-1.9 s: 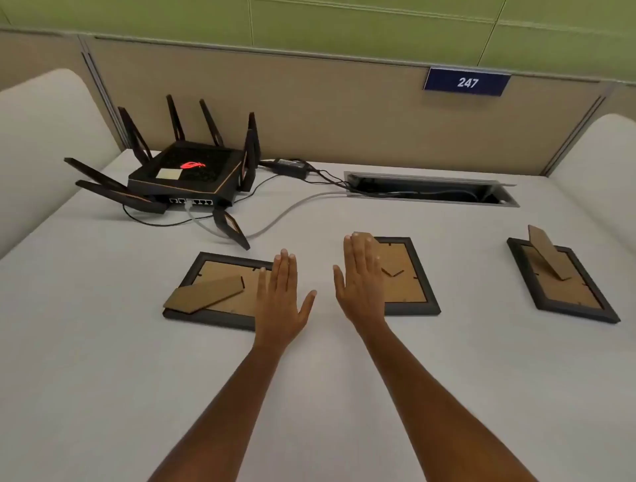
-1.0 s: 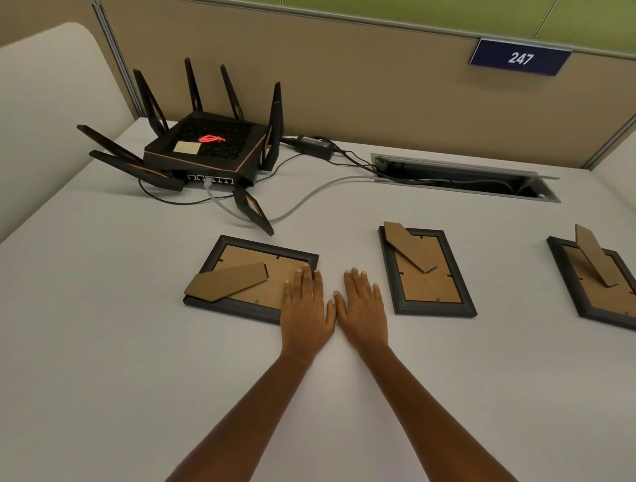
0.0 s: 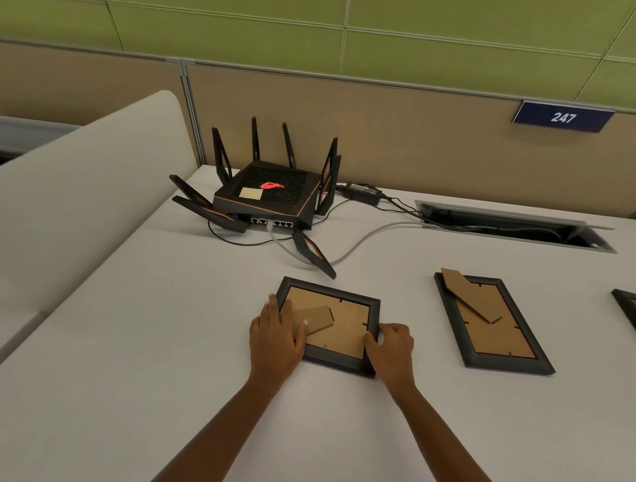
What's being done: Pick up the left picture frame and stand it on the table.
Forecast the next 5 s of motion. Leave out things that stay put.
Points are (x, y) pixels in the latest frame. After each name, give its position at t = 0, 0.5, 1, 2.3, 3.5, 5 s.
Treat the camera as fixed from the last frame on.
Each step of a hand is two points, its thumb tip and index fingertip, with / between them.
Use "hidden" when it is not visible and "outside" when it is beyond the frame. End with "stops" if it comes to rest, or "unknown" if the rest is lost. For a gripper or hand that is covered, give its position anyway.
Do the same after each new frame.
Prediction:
wooden picture frame with donut print: (324, 325) (321, 321) (325, 321) (389, 279) (394, 291) (385, 288)
left hand: (301, 314)/(284, 305) (303, 329)/(286, 312) (307, 318)/(292, 308) (349, 265)/(358, 256) (337, 254)/(377, 265) (450, 301)/(451, 261)
right hand: (368, 331)/(377, 326) (362, 328)/(368, 325) (364, 326)/(359, 325) (415, 285)/(410, 276) (426, 293)/(419, 286) (507, 307)/(484, 303)

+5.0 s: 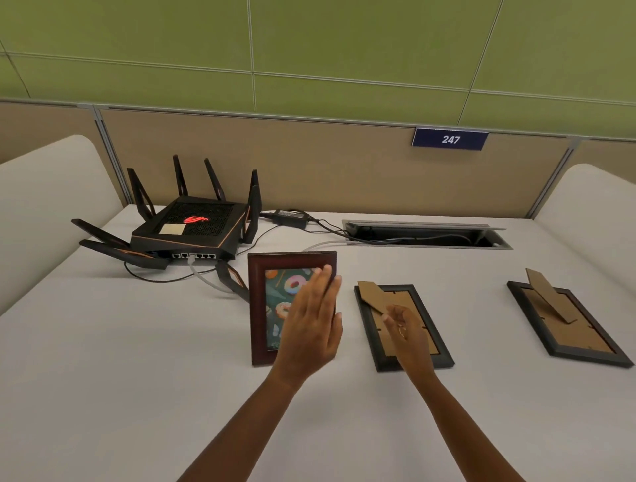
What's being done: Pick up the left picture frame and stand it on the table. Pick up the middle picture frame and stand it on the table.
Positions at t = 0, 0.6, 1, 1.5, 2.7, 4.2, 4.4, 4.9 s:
wooden picture frame with flower print: (401, 325) (401, 325) (404, 325) (410, 327) (466, 289) (405, 296) stops
left hand: (339, 312)/(335, 275) (405, 344)/(372, 318) (400, 338)/(375, 326) (377, 338)/(369, 321) (397, 289)/(422, 299) (349, 301)/(358, 295) (354, 306)/(358, 303) (401, 303)/(360, 289)
right hand: (387, 310)/(386, 309) (430, 341)/(439, 326) (427, 342)/(430, 329) (450, 337)/(437, 335) (495, 296)/(501, 289) (424, 294)/(423, 290) (422, 295)/(417, 290) (422, 304)/(415, 299)

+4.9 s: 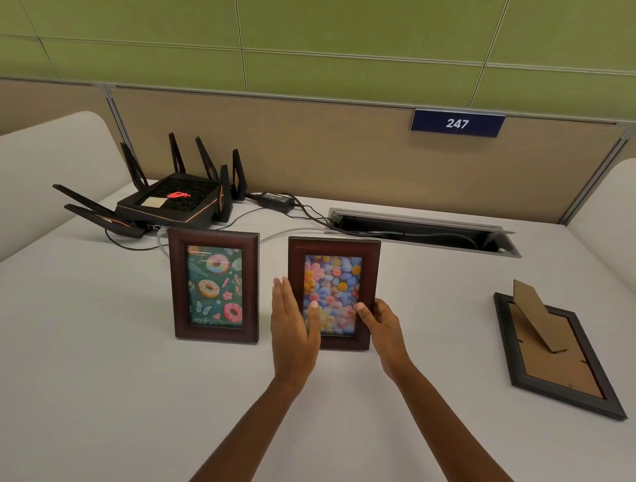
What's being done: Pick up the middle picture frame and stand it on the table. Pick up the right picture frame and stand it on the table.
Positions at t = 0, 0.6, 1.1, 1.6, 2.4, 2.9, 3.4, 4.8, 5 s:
wooden picture frame with Happy Birthday print: (555, 351) (555, 351) (555, 351) (553, 349) (558, 335) (552, 331) (536, 313) (464, 300) (462, 302)
left hand: (315, 296)/(286, 276) (411, 332)/(396, 306) (505, 361)/(471, 333) (532, 349)/(522, 356) (507, 325)/(515, 330) (498, 315)/(507, 319) (459, 275)/(486, 319) (409, 269)/(434, 281) (408, 272)/(433, 284)
right hand: (359, 302)/(358, 297) (416, 336)/(425, 318) (519, 356)/(534, 340) (577, 377)/(593, 380) (620, 368)/(606, 359) (583, 352)/(581, 333) (590, 324)/(588, 313) (502, 302)/(492, 299) (499, 304)/(489, 300)

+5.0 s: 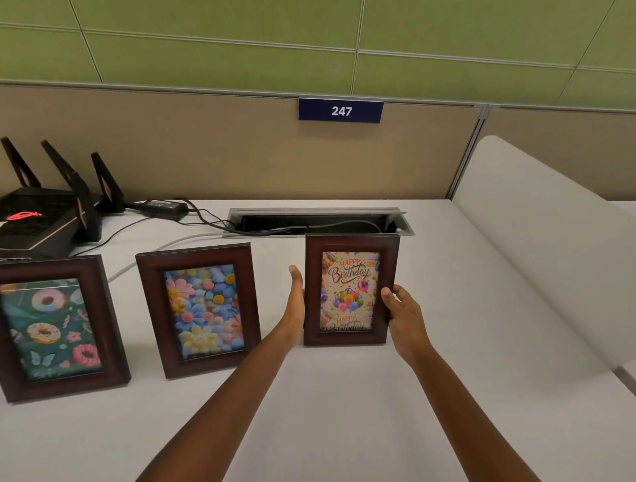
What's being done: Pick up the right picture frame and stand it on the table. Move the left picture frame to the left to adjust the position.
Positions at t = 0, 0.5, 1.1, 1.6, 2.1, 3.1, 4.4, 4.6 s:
wooden picture frame with donut print: (51, 329) (51, 329) (51, 329) (51, 329) (51, 329) (71, 325) outside outside
left hand: (296, 269)/(327, 276) (295, 282)/(317, 285) (302, 312)/(295, 306) (303, 351)/(293, 313) (134, 351)/(137, 305) (3, 383)/(18, 352) outside outside
right hand: (384, 287)/(375, 284) (381, 291)/(374, 290) (378, 325)/(396, 308) (370, 317)/(387, 298) (265, 311)/(275, 285) (99, 379)/(138, 344) outside outside

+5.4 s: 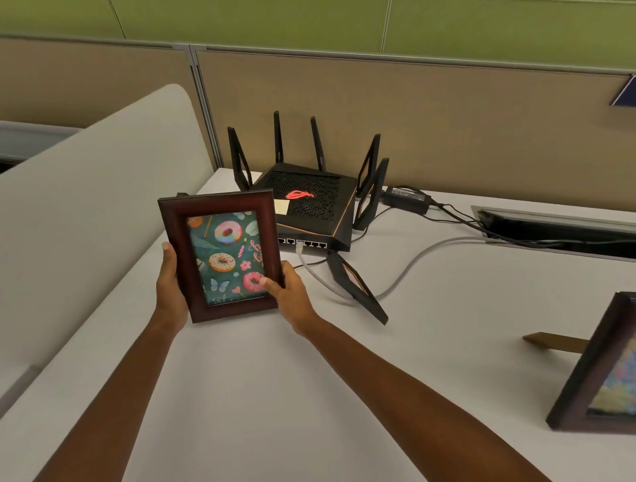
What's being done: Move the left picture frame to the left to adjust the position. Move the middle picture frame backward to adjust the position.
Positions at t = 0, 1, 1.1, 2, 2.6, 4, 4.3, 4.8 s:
wooden picture frame with flower print: (608, 373) (608, 373) (608, 373) (608, 373) (608, 373) (583, 252) (551, 237) (561, 247)
left hand: (169, 240)/(212, 233) (182, 294)/(167, 289) (201, 303)/(178, 297) (505, 315)/(474, 273) (581, 326)/(537, 318) (516, 222)/(542, 231) (495, 210)/(518, 219) (497, 221)/(531, 231)
right hand: (258, 278)/(264, 270) (272, 311)/(293, 280) (283, 314)/(302, 284) (599, 332)/(631, 278) outside (593, 281)/(595, 267) (567, 263)/(559, 248) (569, 272)/(569, 260)

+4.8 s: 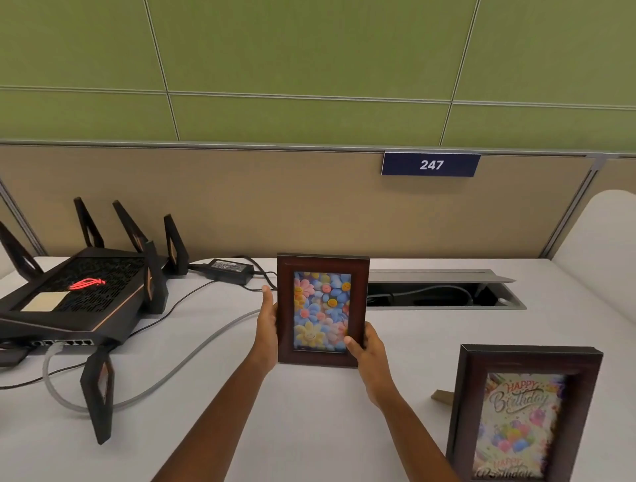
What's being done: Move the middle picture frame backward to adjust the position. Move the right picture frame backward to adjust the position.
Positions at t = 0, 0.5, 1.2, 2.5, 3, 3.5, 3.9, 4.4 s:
wooden picture frame with Happy Birthday print: (520, 424) (520, 424) (520, 424) (520, 424) (520, 424) (499, 411) (499, 409) (561, 366)
left hand: (269, 291)/(301, 297) (276, 297)/(308, 304) (300, 395)/(273, 368) outside/(339, 449) (447, 459)/(414, 410) (452, 453)/(435, 440) (449, 446)/(434, 438) (513, 393)/(496, 391)
right hand: (344, 334)/(347, 320) (348, 337)/(350, 323) (345, 382)/(368, 356) outside (572, 468)/(601, 428) (526, 453)/(515, 419) (523, 448)/(516, 417) (586, 399)/(573, 366)

